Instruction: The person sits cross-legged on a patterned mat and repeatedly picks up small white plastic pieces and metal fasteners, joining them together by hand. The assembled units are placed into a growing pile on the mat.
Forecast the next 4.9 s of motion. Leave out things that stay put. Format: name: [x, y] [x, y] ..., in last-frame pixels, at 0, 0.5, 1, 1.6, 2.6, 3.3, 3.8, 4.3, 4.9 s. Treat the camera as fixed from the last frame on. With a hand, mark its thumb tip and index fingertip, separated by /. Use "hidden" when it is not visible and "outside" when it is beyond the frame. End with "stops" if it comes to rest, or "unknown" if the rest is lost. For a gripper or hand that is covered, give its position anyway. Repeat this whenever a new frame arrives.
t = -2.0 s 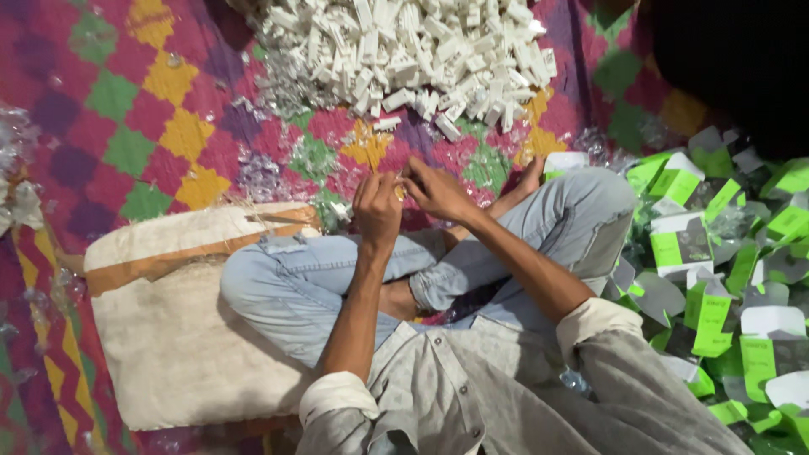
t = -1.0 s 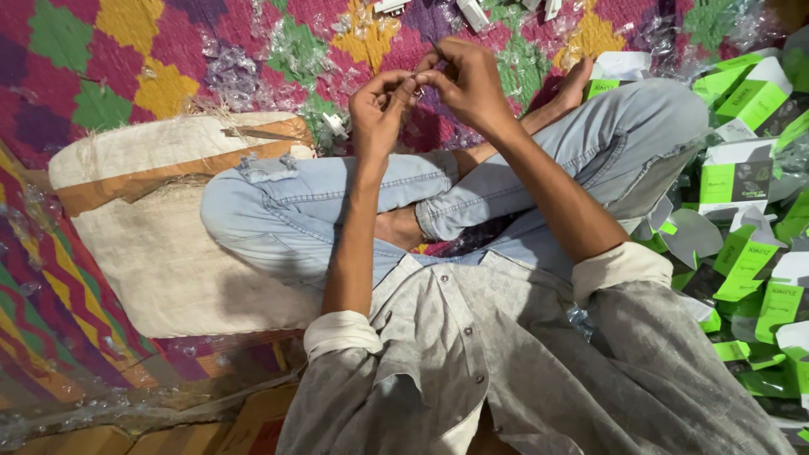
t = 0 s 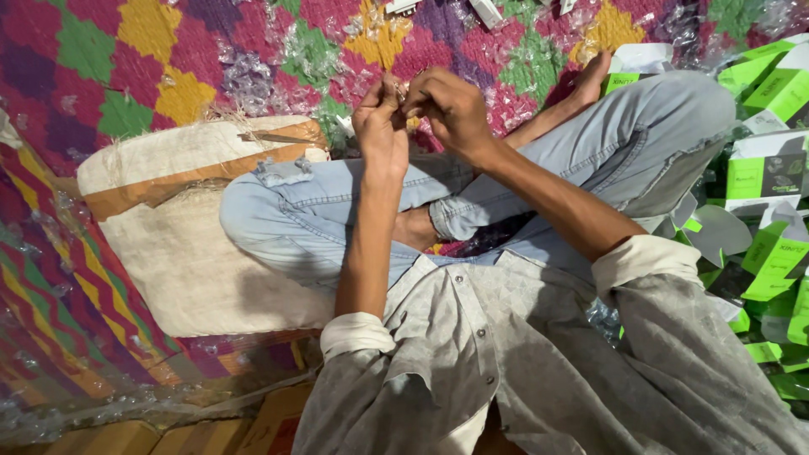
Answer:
small yellow-handled metal tool: [413, 116] [436, 74] [451, 60] [444, 67] [431, 64] [450, 63] hidden hidden [481, 54]
small clear plastic piece: [399, 88] [404, 85] [395, 76] [407, 70] [410, 74] [422, 77] [351, 68] hidden hidden
left hand: [388, 83]/[394, 81] [401, 82]/[396, 72] [398, 75]/[394, 74] [406, 69]/[404, 71] [410, 71]/[409, 76] [415, 75]/[420, 80] [356, 66]/[358, 76] [284, 67]/[255, 50] outside
right hand: [423, 101]/[414, 101] [404, 90]/[414, 79] [423, 60]/[427, 56] [417, 75]/[412, 70] [423, 76]/[428, 70] [437, 72]/[440, 72] [450, 57]/[451, 48] [491, 11]/[485, 11] [461, 54]/[461, 54]

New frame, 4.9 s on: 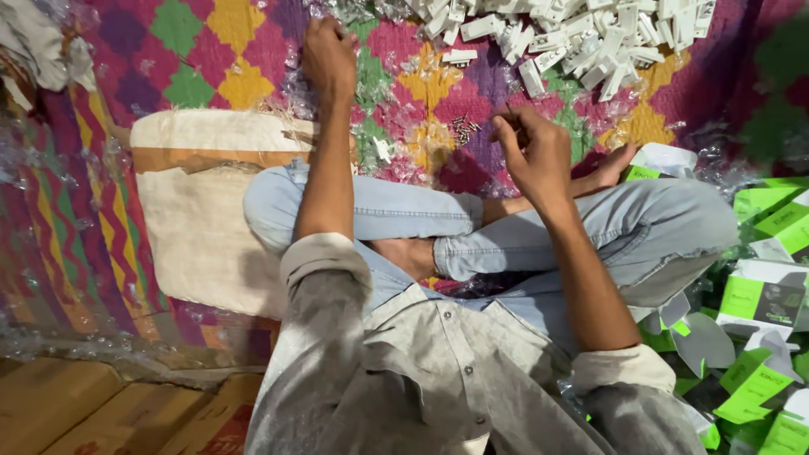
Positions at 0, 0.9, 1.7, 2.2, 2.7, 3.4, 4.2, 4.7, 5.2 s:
small yellow-handled metal tool: [516, 124] [501, 146] [502, 147] [503, 147] hidden hidden [498, 136] [491, 137] hidden
small clear plastic piece: hidden [460, 136] [485, 134] [478, 131] [456, 122] [460, 134] [451, 126] [458, 133] [450, 129]
left hand: [357, 26]/[341, 24] [457, 134]/[458, 134] [480, 140]/[472, 131] [476, 138]/[474, 128] [453, 123]/[453, 117] [449, 129]/[455, 122] [447, 130]/[446, 121] [453, 137]/[453, 129] [445, 122]/[448, 114]
right hand: [498, 120]/[499, 119] [468, 143]/[470, 132] [480, 134]/[483, 139] [478, 132]/[493, 118] [478, 135]/[466, 118] [465, 142]/[472, 138] [470, 126]/[470, 102] [462, 135]/[471, 129] [467, 139]/[457, 138]

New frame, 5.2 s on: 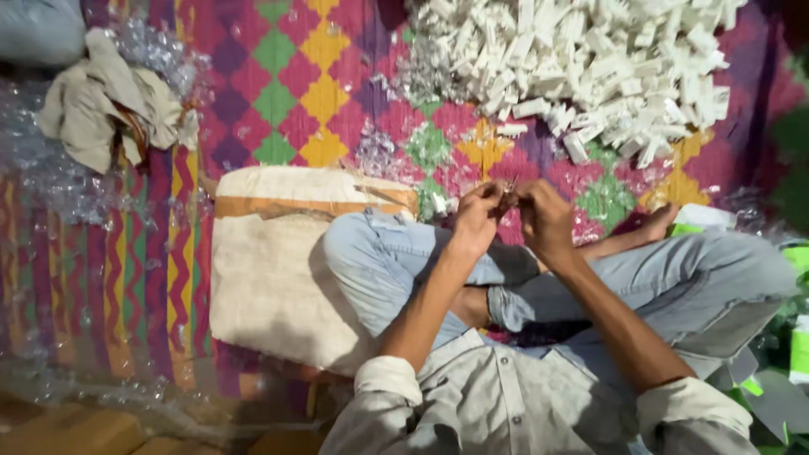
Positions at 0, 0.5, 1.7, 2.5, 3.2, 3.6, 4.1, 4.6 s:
small clear plastic piece: [508, 191] [502, 183] [506, 189] [474, 177] hidden hidden hidden hidden
left hand: [501, 187]/[503, 180] [498, 180]/[500, 178] [505, 188]/[506, 191] [475, 180]/[477, 181] [405, 163]/[373, 144] [428, 107]/[423, 88] [431, 113]/[424, 96] [439, 110]/[436, 105]
right hand: [527, 198]/[519, 196] [507, 191]/[505, 195] [516, 190]/[512, 189] [540, 191]/[545, 188] [559, 168]/[559, 167] [548, 178]/[550, 177] [542, 178]/[545, 177] [533, 179]/[539, 176]

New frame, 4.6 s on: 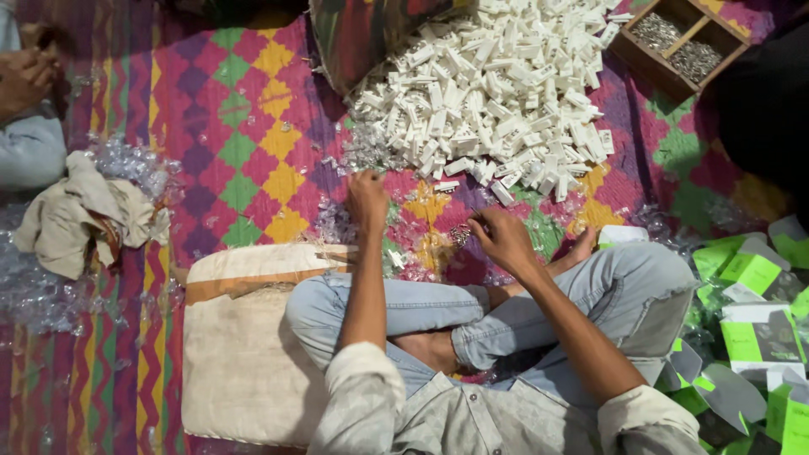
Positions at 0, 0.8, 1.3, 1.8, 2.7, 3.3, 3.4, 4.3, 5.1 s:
small yellow-handled metal tool: hidden [461, 241] [475, 234] [456, 252] [449, 257] [444, 260] [443, 260] [444, 252] [450, 253]
left hand: [382, 179]/[379, 175] [447, 239]/[444, 241] [459, 241]/[452, 239] [450, 246]/[449, 246] [443, 243]/[442, 240] [439, 244]/[441, 239] [440, 246]/[442, 240] [437, 243]/[434, 240] [443, 243]/[443, 242]
right hand: [469, 224]/[475, 221] [457, 244]/[463, 238] [463, 237]/[464, 239] [459, 248]/[463, 247] [450, 251]/[452, 242] [447, 253]/[455, 247] [447, 250]/[454, 246] [445, 248]/[451, 240] [451, 242]/[458, 237]

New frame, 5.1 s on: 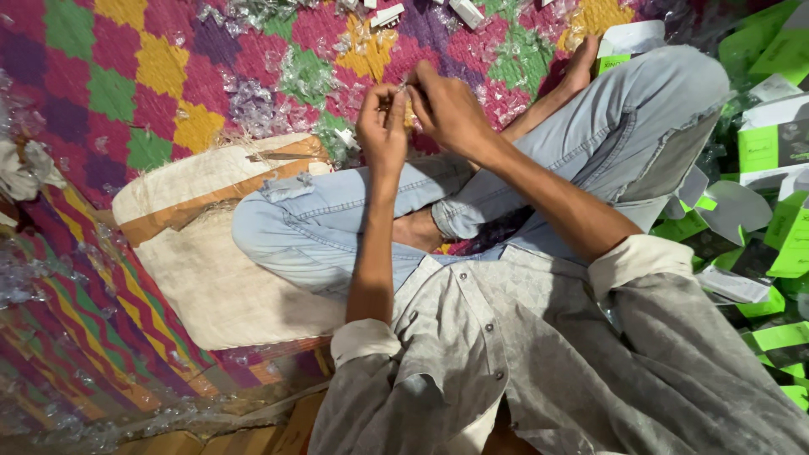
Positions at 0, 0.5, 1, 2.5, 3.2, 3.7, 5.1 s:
small yellow-handled metal tool: [410, 109] [405, 113] [407, 104] [420, 91] [417, 110] [420, 84] [426, 87]
small clear plastic piece: [401, 88] [400, 92] [401, 89] [389, 101] [383, 111] [397, 94] [396, 98]
left hand: [399, 95]/[398, 94] [396, 93]/[392, 92] [391, 97]/[391, 85] [376, 100]/[382, 97] [376, 104]/[379, 98] [394, 101]/[387, 96] [393, 96]/[401, 99]
right hand: [408, 93]/[415, 83] [407, 101]/[414, 90] [408, 87]/[414, 76] [404, 103]/[402, 108] [397, 122]/[400, 127] [402, 104]/[403, 95] [404, 104]/[403, 91]

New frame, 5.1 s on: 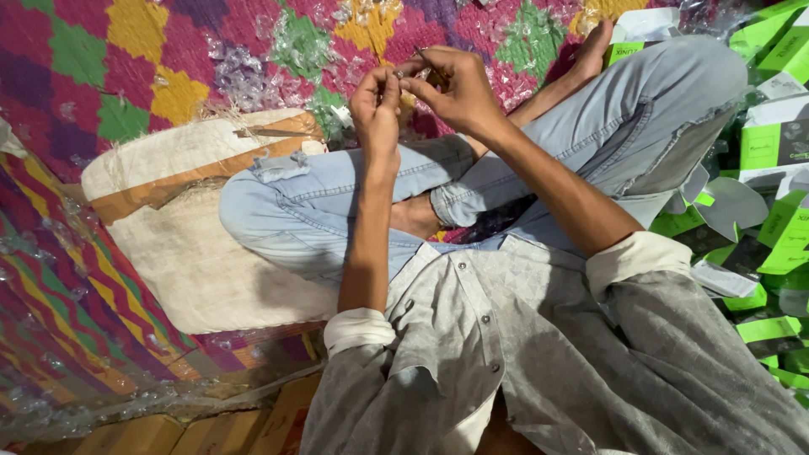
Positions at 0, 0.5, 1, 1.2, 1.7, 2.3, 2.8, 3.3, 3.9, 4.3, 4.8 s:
small yellow-handled metal tool: [430, 66] [455, 37] [485, 4] [472, 18] [443, 50] [440, 52] [436, 51] [436, 58] [436, 66] [444, 73] [455, 43]
small clear plastic piece: [397, 76] [357, 68] hidden hidden hidden hidden hidden hidden hidden hidden hidden
small clear plastic piece: hidden hidden hidden hidden hidden hidden hidden [398, 29] [414, 76] [415, 82] [432, 50]
left hand: [393, 73]/[401, 77] [362, 70]/[367, 75] [287, 77]/[229, 80] [310, 27]/[250, 3] [237, 10]/outside outside outside [403, 26]/[396, 21] [412, 101]/[407, 66] [442, 122]/[400, 68] outside
right hand: [405, 83]/[405, 69] [432, 64]/[440, 57] [477, 14]/[470, 8] [465, 32]/[468, 34] [442, 62]/[456, 60] [442, 64]/[450, 58] [440, 65]/[446, 58] [432, 51]/[421, 38] [415, 90]/[414, 81] [420, 86]/[413, 82] [439, 52]/[435, 53]

